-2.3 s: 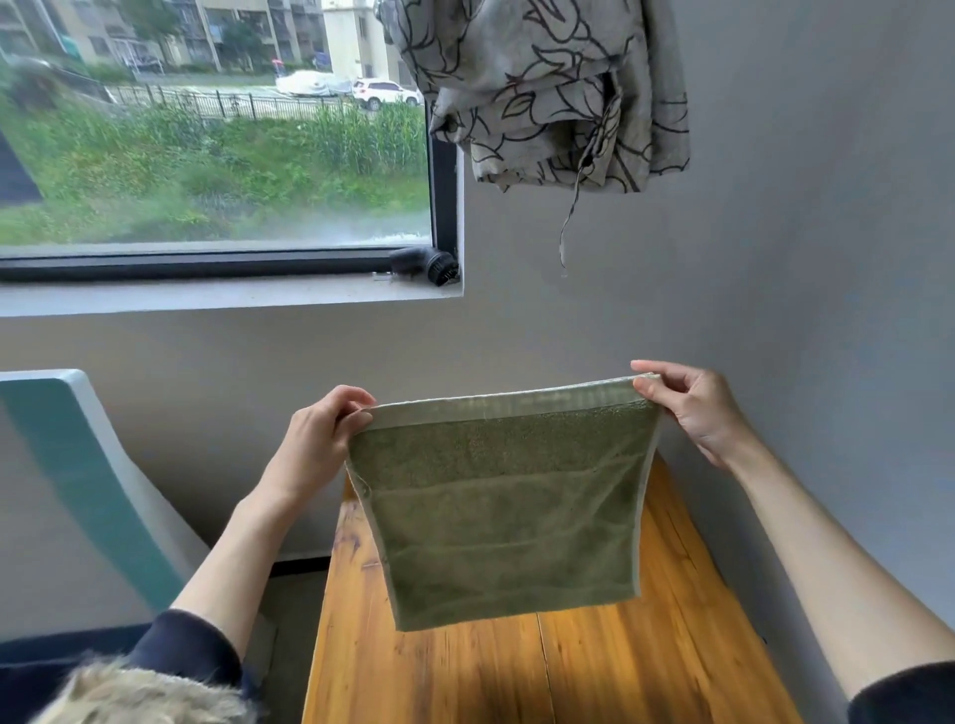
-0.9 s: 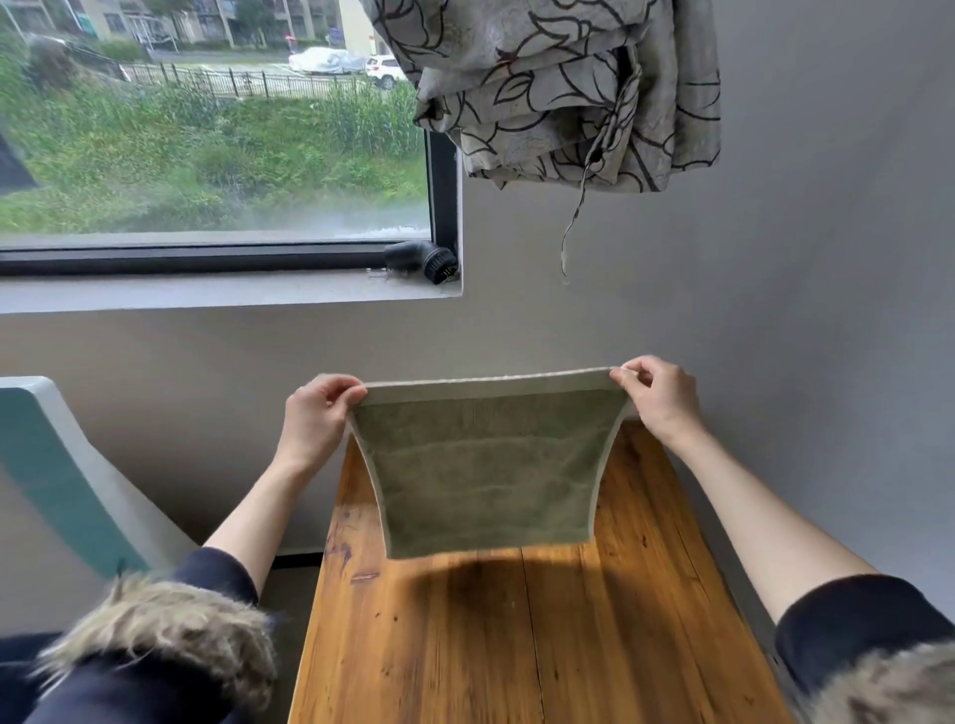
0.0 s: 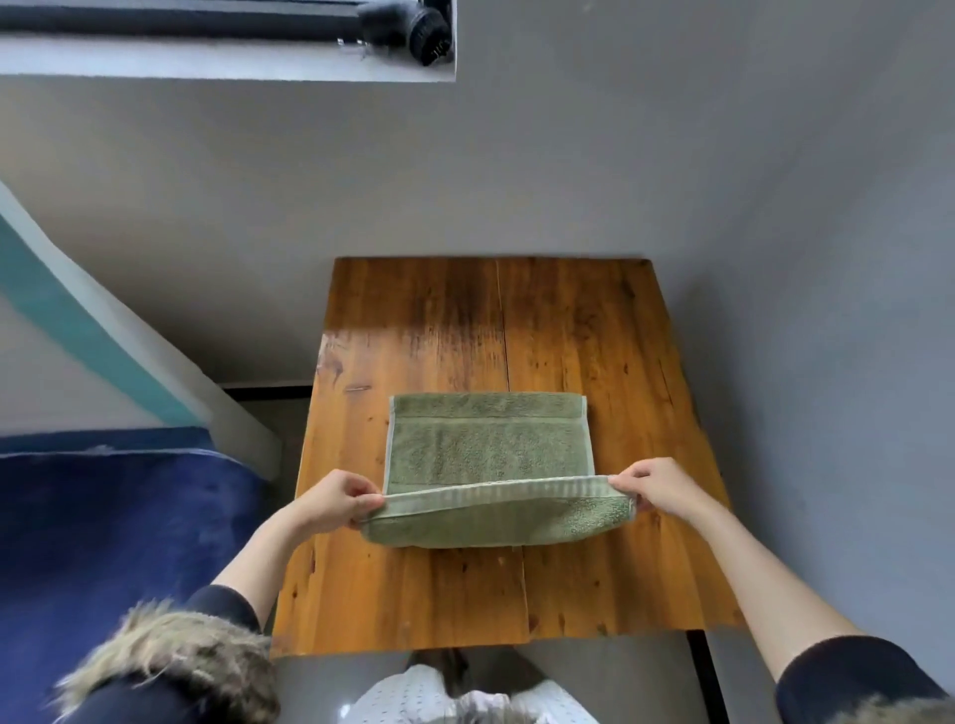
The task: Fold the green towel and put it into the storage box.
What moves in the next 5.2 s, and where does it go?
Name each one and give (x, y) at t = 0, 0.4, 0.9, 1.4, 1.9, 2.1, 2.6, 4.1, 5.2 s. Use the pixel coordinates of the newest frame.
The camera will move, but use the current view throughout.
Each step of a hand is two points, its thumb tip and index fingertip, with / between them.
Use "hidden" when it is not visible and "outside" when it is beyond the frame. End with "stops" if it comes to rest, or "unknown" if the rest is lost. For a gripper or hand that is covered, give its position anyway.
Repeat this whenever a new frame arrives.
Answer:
green towel: (492, 485) (493, 472) (494, 457) (493, 462) (491, 461) (491, 465) (490, 460) (491, 461) (455, 444)
left hand: (383, 498)/(385, 508) (388, 450)/(392, 460) (397, 402)/(400, 407) (399, 410)/(387, 408) (394, 476)/(386, 482) (394, 483)/(390, 493) (424, 475)/(416, 451) (386, 455)/(381, 457) (372, 407)/(373, 411)
right hand: (607, 481)/(611, 494) (602, 443)/(605, 453) (582, 396)/(584, 400) (574, 404)/(583, 407) (590, 470)/(587, 490) (592, 477)/(591, 495) (548, 469)/(555, 446) (473, 470)/(484, 437) (461, 453)/(473, 419)

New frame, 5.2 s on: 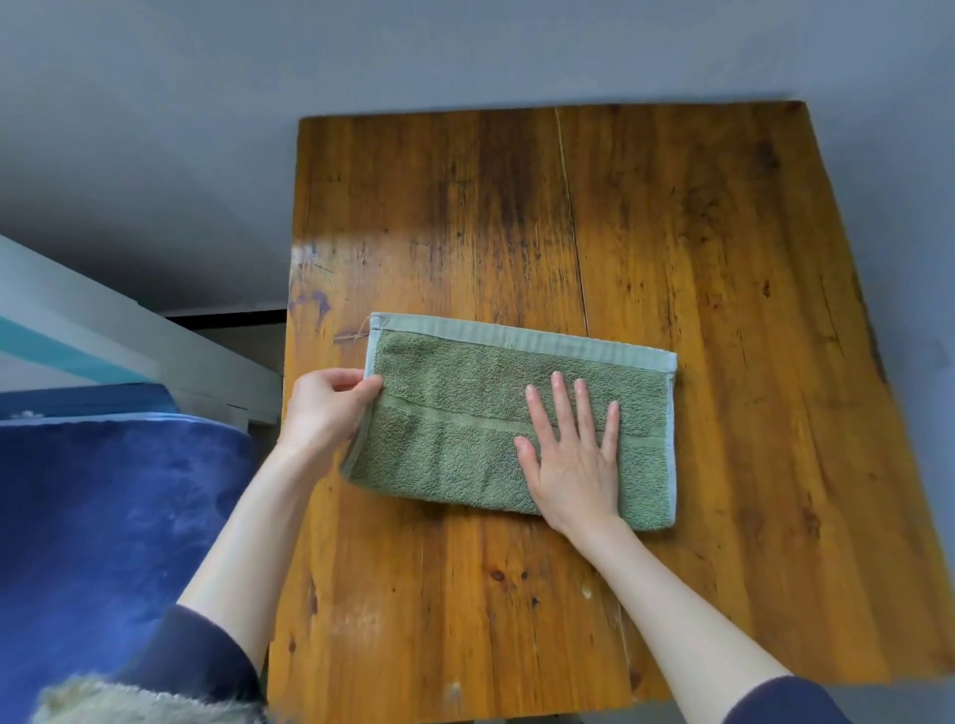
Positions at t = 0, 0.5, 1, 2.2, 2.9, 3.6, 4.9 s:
green towel: (512, 424) (604, 428) (593, 422) (608, 427) (619, 427) (619, 427) (592, 579)
left hand: (378, 371)/(380, 377) (569, 379)/(567, 372) (641, 412)/(633, 405) (609, 443)/(579, 388) (591, 440)/(580, 397) (595, 424)/(589, 371) (540, 613)/(514, 561)
right hand: (520, 435)/(536, 382) (657, 438)/(637, 415) (680, 463)/(659, 448) (676, 419)/(667, 432) (627, 411)/(637, 363) (631, 436)/(649, 384) (636, 551)/(643, 546)

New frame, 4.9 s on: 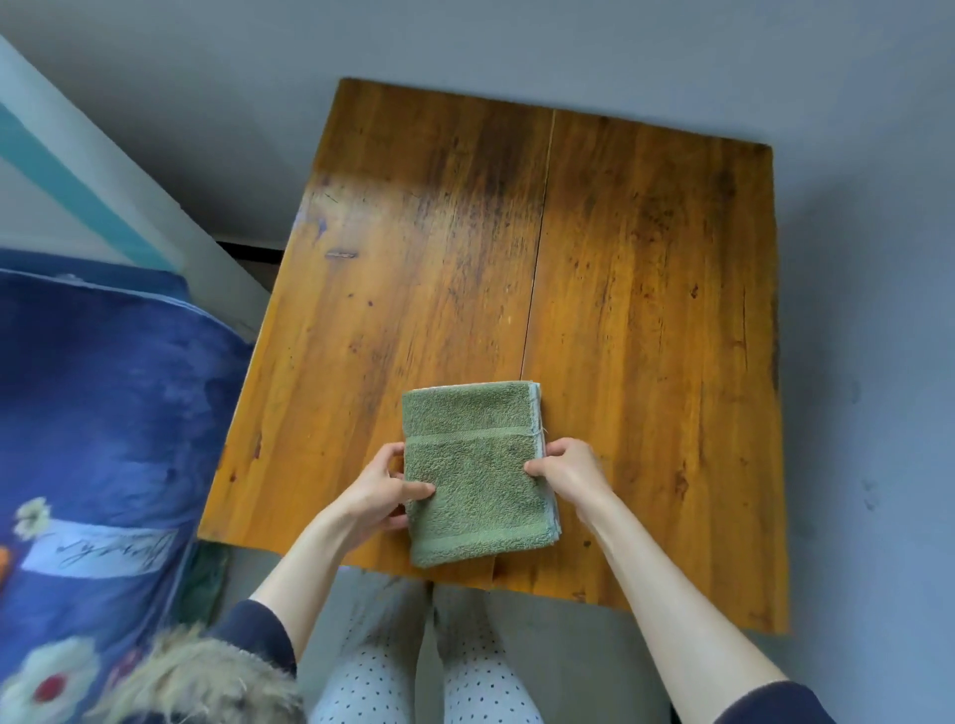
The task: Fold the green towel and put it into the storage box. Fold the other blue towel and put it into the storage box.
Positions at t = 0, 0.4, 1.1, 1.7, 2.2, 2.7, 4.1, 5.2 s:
green towel: (477, 472) (388, 551) outside outside outside outside outside hidden
left hand: (432, 493)/(424, 454) (341, 581)/(333, 534) outside outside outside outside outside outside
right hand: (523, 466)/(529, 463) (434, 517)/(438, 493) outside outside outside outside outside outside

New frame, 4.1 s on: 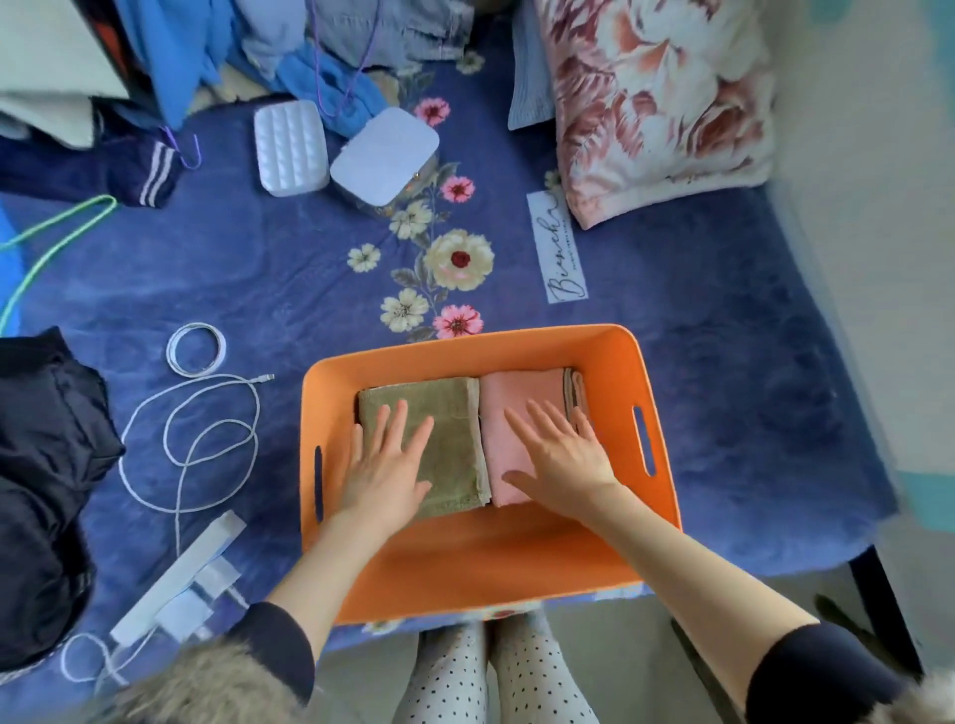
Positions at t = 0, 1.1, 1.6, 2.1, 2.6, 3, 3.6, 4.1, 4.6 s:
left hand: (430, 476)/(429, 407) outside unknown
right hand: (498, 467)/(504, 399) outside unknown

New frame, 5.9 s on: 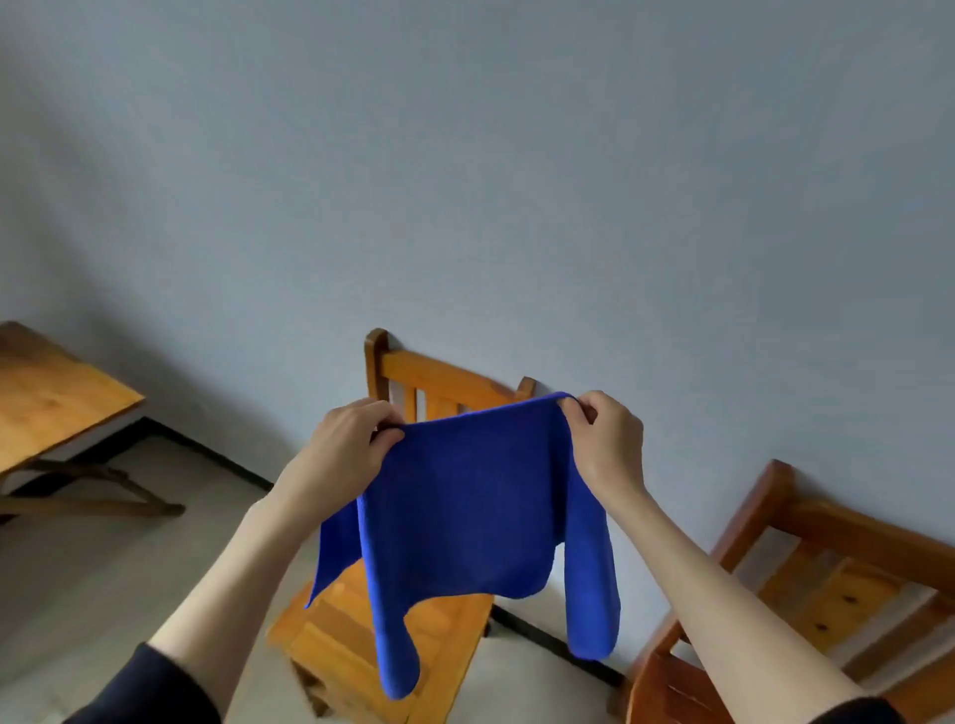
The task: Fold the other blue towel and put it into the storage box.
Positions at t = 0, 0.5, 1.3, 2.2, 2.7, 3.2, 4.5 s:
blue towel: (470, 508) (5, 520) outside outside outside outside outside
left hand: (398, 421)/(411, 428) outside outside outside outside outside outside
right hand: (573, 396)/(576, 426) (159, 360)/(181, 387) outside outside outside outside outside

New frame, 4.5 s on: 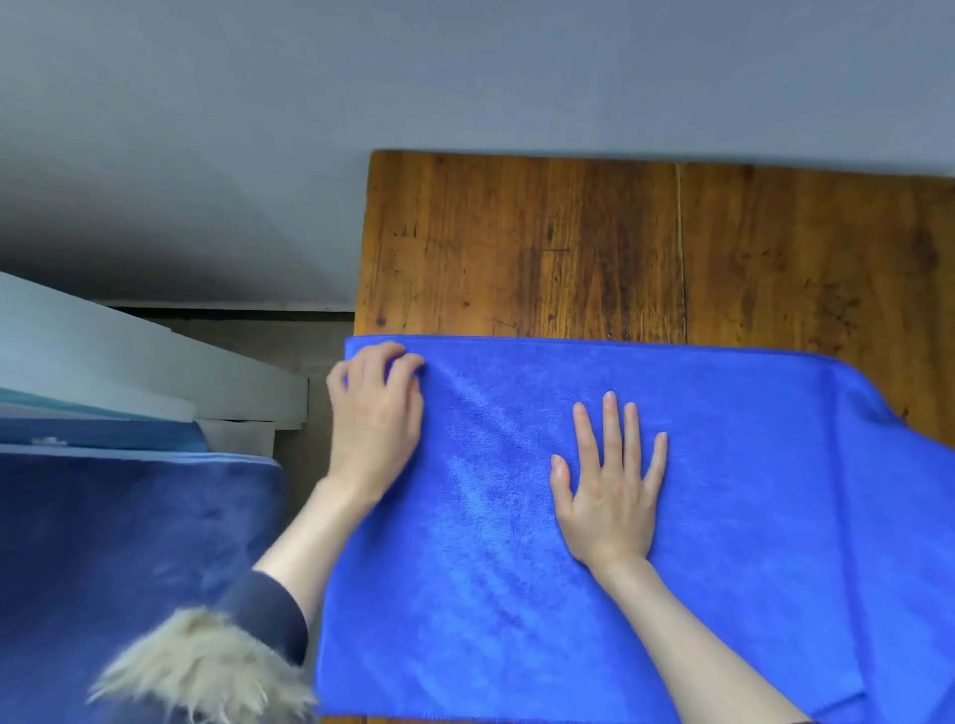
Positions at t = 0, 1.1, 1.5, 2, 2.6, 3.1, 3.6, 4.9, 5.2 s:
blue towel: (657, 530) (632, 534) (632, 534) (723, 546) (731, 545) (741, 549) (785, 564) (754, 695) (580, 675)
left hand: (405, 383)/(411, 363) (623, 461)/(595, 405) (815, 491)/(804, 436) (819, 496)/(793, 439) (836, 502)/(816, 435) (831, 499)/(814, 434) (836, 475)/(821, 445) (810, 412)/(839, 430) (489, 376)/(521, 385)
right hand: (562, 455)/(585, 407) (798, 512)/(812, 462) (946, 499)/outside outside outside outside outside outside outside

